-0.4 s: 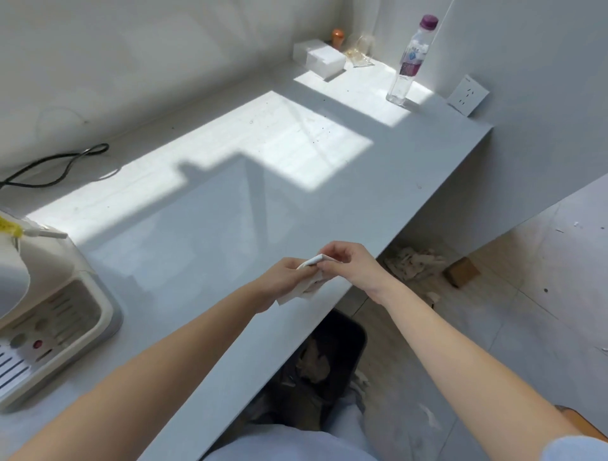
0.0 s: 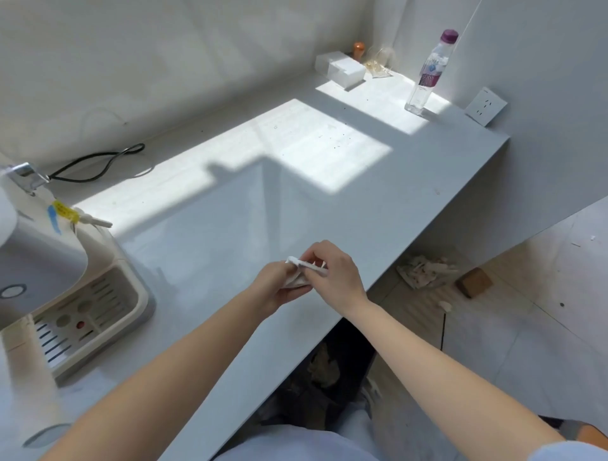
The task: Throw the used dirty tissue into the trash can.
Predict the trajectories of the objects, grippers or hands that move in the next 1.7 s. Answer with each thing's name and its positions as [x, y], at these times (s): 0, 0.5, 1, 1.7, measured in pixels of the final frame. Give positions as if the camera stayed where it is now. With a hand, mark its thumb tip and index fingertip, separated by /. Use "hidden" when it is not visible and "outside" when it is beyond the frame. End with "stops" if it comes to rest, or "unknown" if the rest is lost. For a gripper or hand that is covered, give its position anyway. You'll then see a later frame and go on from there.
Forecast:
white tissue: [300, 272] [254, 256] [318, 287] [386, 357]
left hand: [299, 270]/[315, 270] [244, 260]/[255, 241] [328, 308]/[331, 281] [373, 342]/[373, 339]
right hand: [300, 266]/[303, 266] [300, 279]/[290, 280] [355, 287]/[346, 282] [396, 362]/[393, 354]

